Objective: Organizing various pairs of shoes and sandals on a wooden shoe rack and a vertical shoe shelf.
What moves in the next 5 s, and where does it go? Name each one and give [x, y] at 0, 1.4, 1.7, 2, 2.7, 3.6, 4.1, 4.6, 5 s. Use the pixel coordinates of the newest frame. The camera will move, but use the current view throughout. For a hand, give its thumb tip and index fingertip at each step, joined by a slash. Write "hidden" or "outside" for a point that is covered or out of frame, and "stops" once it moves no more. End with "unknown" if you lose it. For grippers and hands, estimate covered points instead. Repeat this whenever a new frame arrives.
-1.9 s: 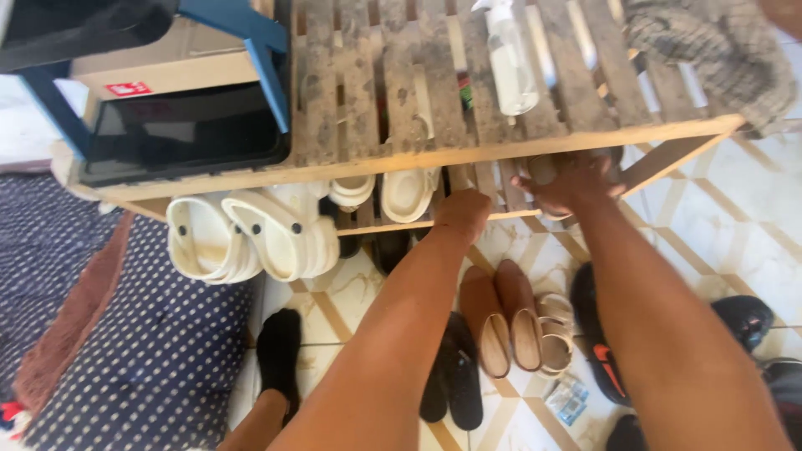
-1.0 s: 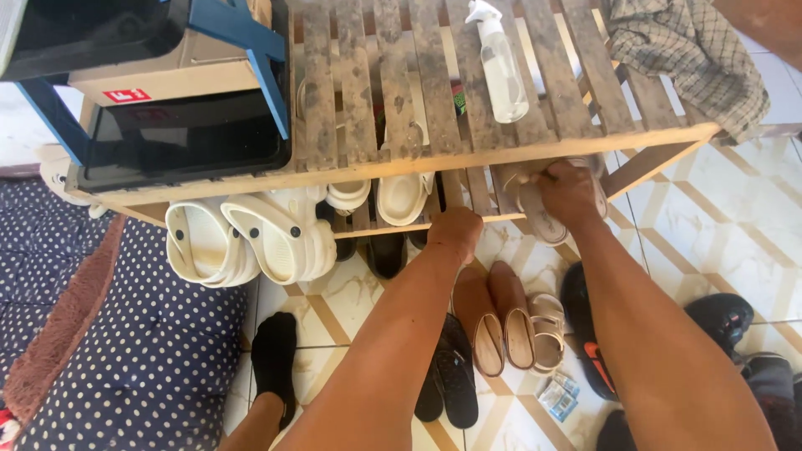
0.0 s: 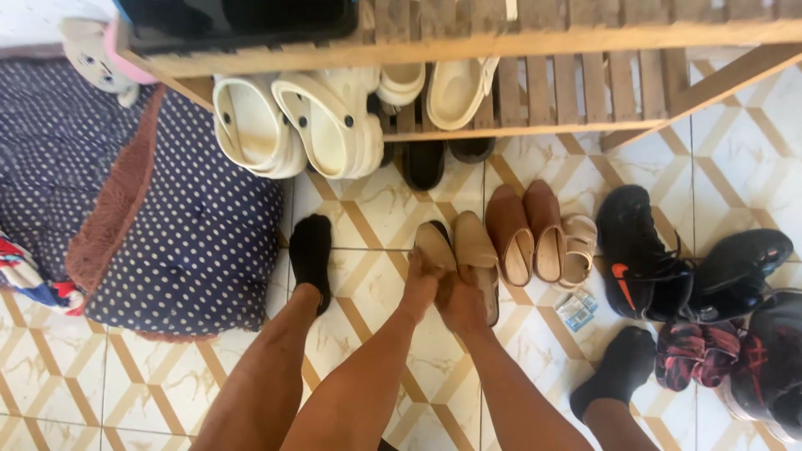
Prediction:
beige backless loafer: [435, 253] [521, 252] [566, 258] [635, 269] [789, 296] [776, 294] [749, 318] stops
beige backless loafer: [476, 261] [553, 257] [597, 265] [665, 282] outside [790, 323] stops
brown leather mule: [510, 233] [582, 212] [627, 223] [705, 243] outside outside stops
brown leather mule: [545, 229] [617, 208] [665, 220] [749, 242] outside outside outside outside hidden
small beige strap sandal: [576, 249] [649, 239] [696, 247] [775, 276] outside outside hidden hidden hidden
pair of black flip-flops: hidden hidden hidden hidden [755, 269] [698, 308] stops
black sneaker with orange swoosh: [637, 254] [695, 255] [744, 270] outside outside outside hidden hidden hidden
black high-top sneaker: [737, 276] [748, 263] outside outside hidden hidden hidden hidden hidden
left hand: [439, 266]/[416, 246] [540, 268]/[481, 234] [578, 276]/[518, 237] [639, 292]/[578, 245] [771, 317]/[698, 254] [625, 332]/[642, 313] [497, 266]/[487, 235] [381, 233]/[361, 190] [277, 180]/[228, 140]
right hand: [437, 290]/[444, 286] [566, 249]/[588, 215] [609, 258]/[638, 235] [679, 275]/[712, 255] [788, 313]/outside [651, 311]/[687, 279] [605, 276]/[635, 250] [472, 205]/[490, 149] [314, 174]/[317, 117]

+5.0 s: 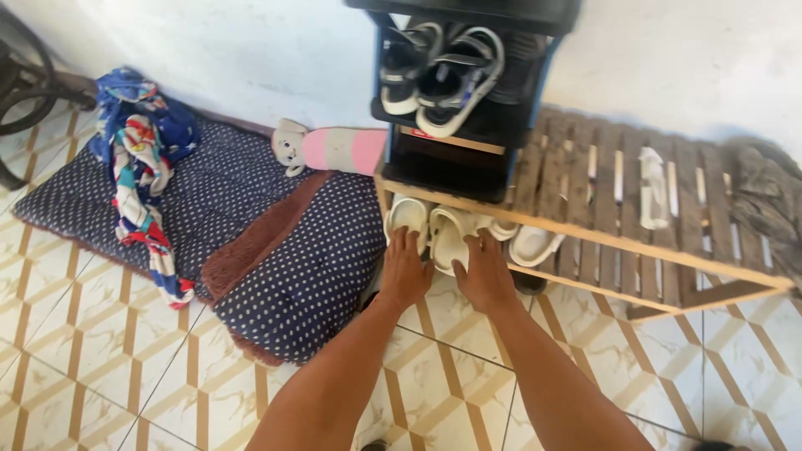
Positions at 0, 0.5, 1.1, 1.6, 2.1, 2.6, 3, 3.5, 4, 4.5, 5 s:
cream perforated clog: [406, 222] [411, 212] [410, 216] [409, 216] [410, 214] [411, 232] [437, 318] [466, 347] [471, 340] [484, 345] [600, 369]
cream perforated clog: [451, 238] [454, 227] [453, 231] [457, 229] [458, 228] [468, 238] [492, 326] [511, 371] [509, 364] [521, 365] [634, 393]
left hand: [429, 261]/[414, 232] [431, 244]/[425, 209] [425, 238]/[427, 209] [437, 224]/[423, 201] [434, 222]/[420, 199] [439, 250]/[424, 242] [472, 339]/[458, 335] [495, 373]/[482, 368] [478, 368]/[477, 350] [487, 360]/[478, 350] [595, 394]/[579, 368]
right hand: [452, 266]/[467, 237] [438, 243]/[433, 208] [440, 250]/[435, 210] [451, 245]/[445, 208] [451, 240]/[446, 209] [468, 269]/[456, 250] [481, 328]/[485, 330] [503, 360]/[495, 367] [498, 368]/[495, 370] [517, 359]/[506, 359] [645, 395]/[627, 393]

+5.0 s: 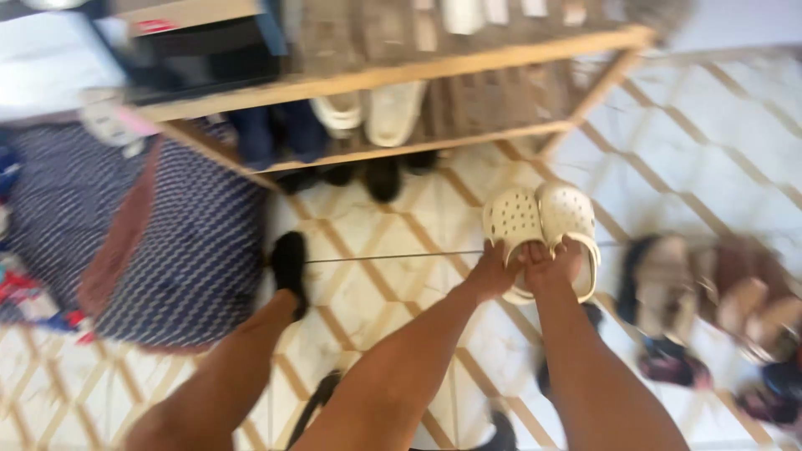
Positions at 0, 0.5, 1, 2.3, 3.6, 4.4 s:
cream perforated clog: [514, 236] [667, 286] [749, 403] outside stops
cream perforated clog: [569, 234] [785, 317] outside hidden hidden hidden
left hand: [520, 260]/[502, 240] [702, 311]/[663, 261] [796, 444]/[759, 377] [567, 260]/[536, 252] [145, 115]/[91, 111] [185, 107]/[123, 16]
right hand: [569, 238]/[556, 241] [762, 312]/[740, 305] outside [800, 300]/[791, 315] [252, 82]/[254, 87] [162, 122]/[115, 29]

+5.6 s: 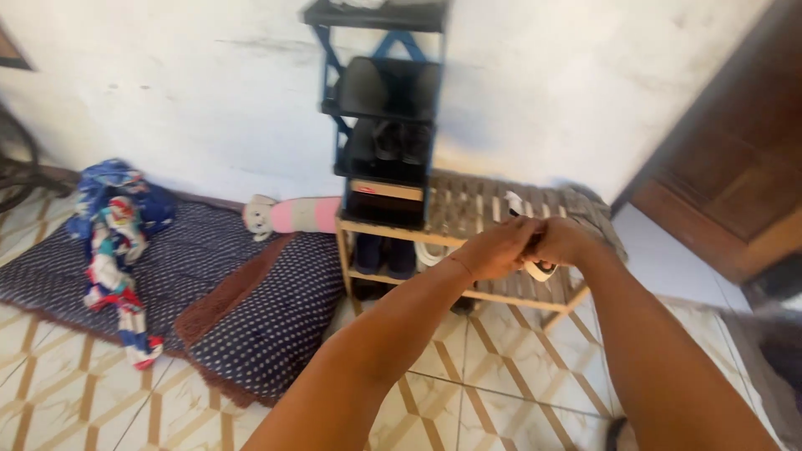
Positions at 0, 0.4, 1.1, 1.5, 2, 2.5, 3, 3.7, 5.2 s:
black and white kids' sneaker: hidden [600, 326] outside outside outside outside outside hidden hidden
black and white kids' sneaker: [539, 261] [621, 343] outside outside outside outside outside hidden hidden
brown cardboard box: [386, 190] [386, 190] [386, 190] [386, 190] [386, 190] [386, 190] [386, 190] [386, 190] [373, 207]
left hand: [523, 263]/[541, 228] [611, 359]/[590, 313] outside outside outside outside outside/[632, 439] [478, 291]/[474, 288] [373, 235]/[360, 197]
right hand: [519, 264]/[523, 251] [609, 351]/[615, 339] outside outside outside outside outside [517, 309]/[529, 300] [377, 234]/[386, 199]

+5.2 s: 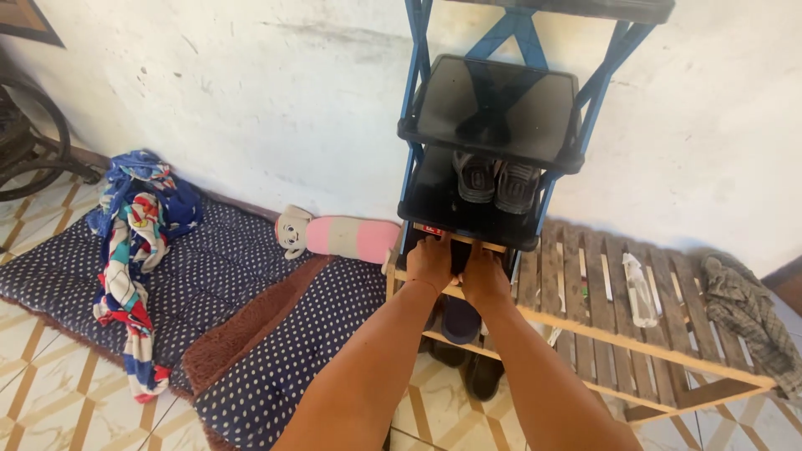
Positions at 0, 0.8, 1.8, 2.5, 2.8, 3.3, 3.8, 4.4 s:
brown cardboard box: [459, 237] [461, 237] [448, 248] [466, 282] [514, 315] [688, 414] outside outside
left hand: [455, 276]/[445, 221] [452, 281]/[434, 226] [450, 278]/[407, 227] [413, 277]/[402, 271] [452, 299]/[444, 292] [586, 358]/[576, 346] [739, 447]/outside outside
right hand: [462, 276]/[481, 231] [459, 281]/[486, 226] [473, 265]/[472, 246] [523, 270]/[540, 274] [584, 291]/[555, 301] [747, 395]/[698, 392] outside outside

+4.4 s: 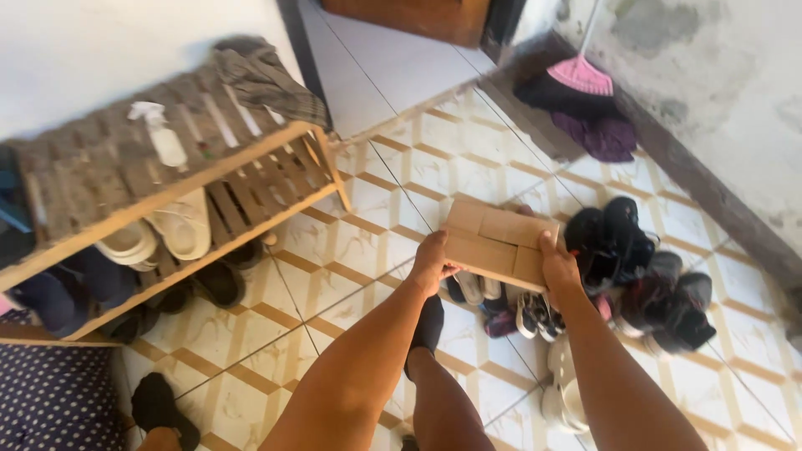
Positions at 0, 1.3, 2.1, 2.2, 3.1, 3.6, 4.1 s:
brown cardboard box: [499, 243] [494, 240] [516, 270] [516, 270] hidden hidden hidden
left hand: [444, 232]/[456, 240] [466, 258]/[456, 247] [300, 280]/[288, 277] [278, 292]/[268, 291] [64, 336]/[35, 328] outside outside
right hand: [545, 233]/[540, 240] [494, 266]/[512, 254] [399, 238]/[416, 220] [371, 244]/[393, 223] [113, 314]/[109, 288] outside outside

